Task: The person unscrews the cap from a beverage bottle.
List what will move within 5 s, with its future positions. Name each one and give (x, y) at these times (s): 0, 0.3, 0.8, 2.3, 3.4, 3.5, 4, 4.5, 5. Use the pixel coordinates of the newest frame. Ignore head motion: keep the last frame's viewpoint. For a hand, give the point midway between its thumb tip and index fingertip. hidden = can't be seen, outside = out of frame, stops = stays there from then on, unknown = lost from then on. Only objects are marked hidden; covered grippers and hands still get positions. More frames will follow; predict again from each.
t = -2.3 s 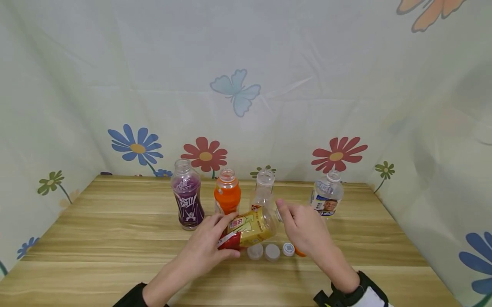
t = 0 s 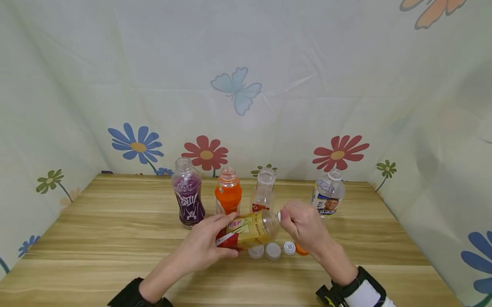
right hand: (287, 217) (285, 217) (282, 213) (277, 200) (275, 209) stops

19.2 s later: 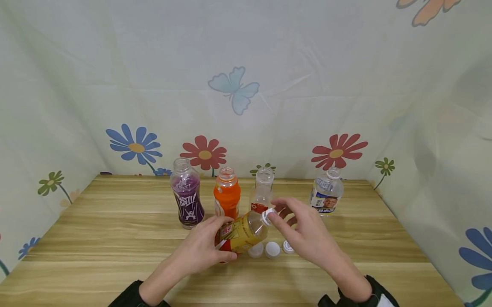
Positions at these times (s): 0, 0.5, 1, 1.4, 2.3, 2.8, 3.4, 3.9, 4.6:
white cap of the iced tea bottle: (270, 215) (271, 215) (273, 216) (283, 208) (304, 226) (310, 239) hidden hidden hidden
right hand: (272, 210) (272, 213) (274, 214) (284, 208) (304, 224) (313, 234) (318, 236) (318, 238) (267, 224)

